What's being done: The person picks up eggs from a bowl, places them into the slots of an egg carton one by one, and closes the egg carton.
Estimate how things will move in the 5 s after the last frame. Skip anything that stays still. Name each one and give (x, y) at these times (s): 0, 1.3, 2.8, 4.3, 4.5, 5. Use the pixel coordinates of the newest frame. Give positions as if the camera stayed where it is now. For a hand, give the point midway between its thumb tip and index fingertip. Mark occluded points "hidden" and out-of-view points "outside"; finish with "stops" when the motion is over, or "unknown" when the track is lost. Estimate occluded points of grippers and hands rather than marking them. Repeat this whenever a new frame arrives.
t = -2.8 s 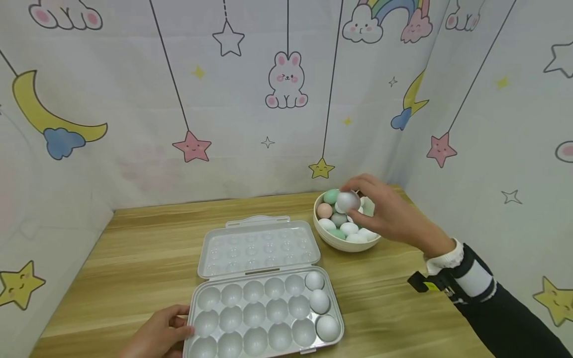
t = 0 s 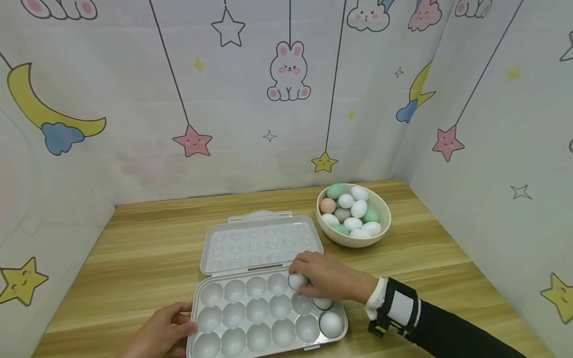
white egg: (346, 201) hidden (344, 202) (347, 193) (351, 187) (354, 179)
right hand: (290, 281) (321, 218) (334, 201) (337, 193) (341, 186) (347, 180)

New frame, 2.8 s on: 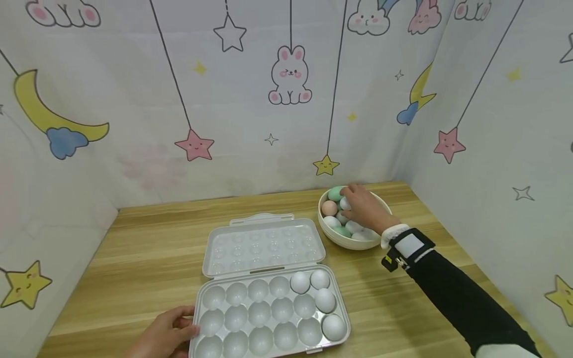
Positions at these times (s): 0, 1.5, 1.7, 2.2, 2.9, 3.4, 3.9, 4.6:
white egg: (346, 204) (349, 196) (353, 189) (357, 181) (342, 197) (325, 226) (313, 264) (305, 301)
right hand: (335, 204) (339, 195) (342, 188) (349, 183) (336, 200) (319, 231) (306, 264) (299, 298)

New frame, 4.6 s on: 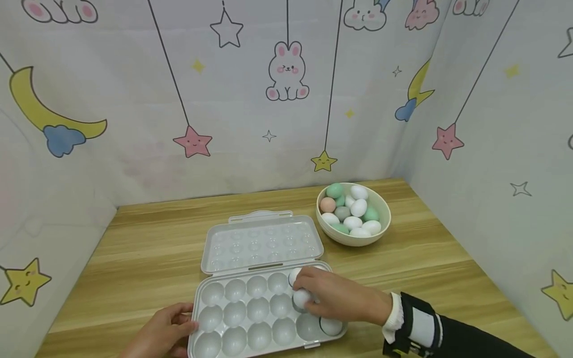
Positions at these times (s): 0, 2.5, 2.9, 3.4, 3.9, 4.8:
right hand: (296, 295) (339, 177) (336, 174) (329, 185) (322, 189) (324, 189)

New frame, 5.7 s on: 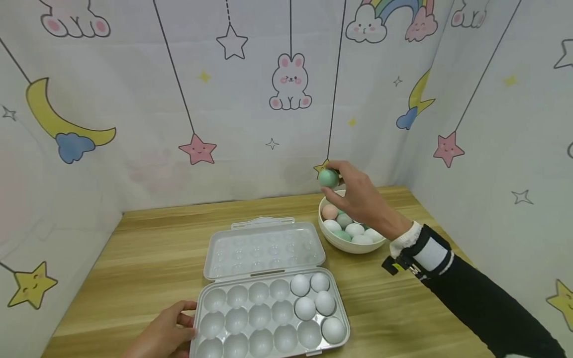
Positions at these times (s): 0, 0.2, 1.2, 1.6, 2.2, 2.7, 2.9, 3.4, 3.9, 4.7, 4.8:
green egg: (329, 179) (330, 181) (322, 262) (319, 296) (315, 327) (310, 335) stops
right hand: (319, 180) (319, 183) (314, 264) (312, 296) (307, 328) (304, 335) (304, 335) (304, 334) (312, 301) (351, 213) (352, 206)

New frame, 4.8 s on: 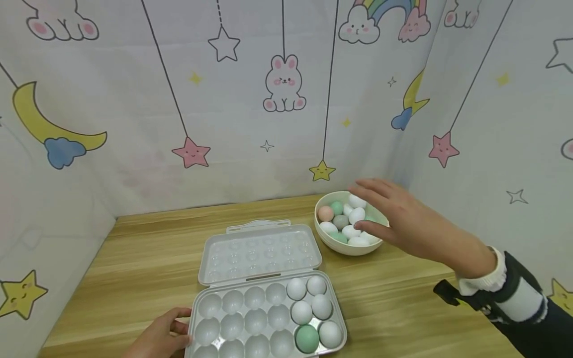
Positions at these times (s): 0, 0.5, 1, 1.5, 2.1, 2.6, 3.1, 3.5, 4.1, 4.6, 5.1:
white egg: (356, 200) (356, 200) (356, 200) (355, 199) (353, 198) (352, 197) (352, 188) (350, 176) (345, 188) (319, 222) (292, 259)
right hand: (347, 208) (347, 182) (340, 186) (341, 199) (343, 199) (343, 196) (342, 186) (341, 173) (338, 187) (312, 221) (284, 257)

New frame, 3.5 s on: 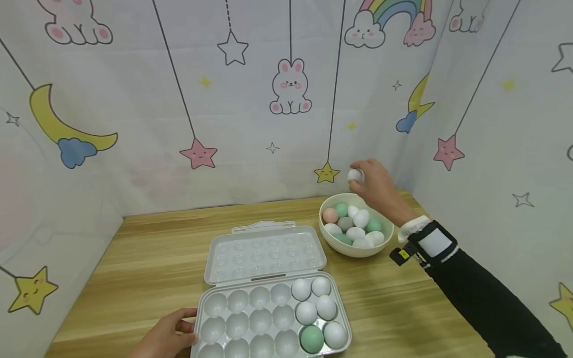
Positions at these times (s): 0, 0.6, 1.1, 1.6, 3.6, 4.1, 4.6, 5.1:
white egg: (355, 177) (351, 189) (326, 221) (298, 258) (281, 293) stops
right hand: (346, 175) (344, 188) (318, 221) (290, 257) (273, 288) (291, 253) (327, 217) (344, 203)

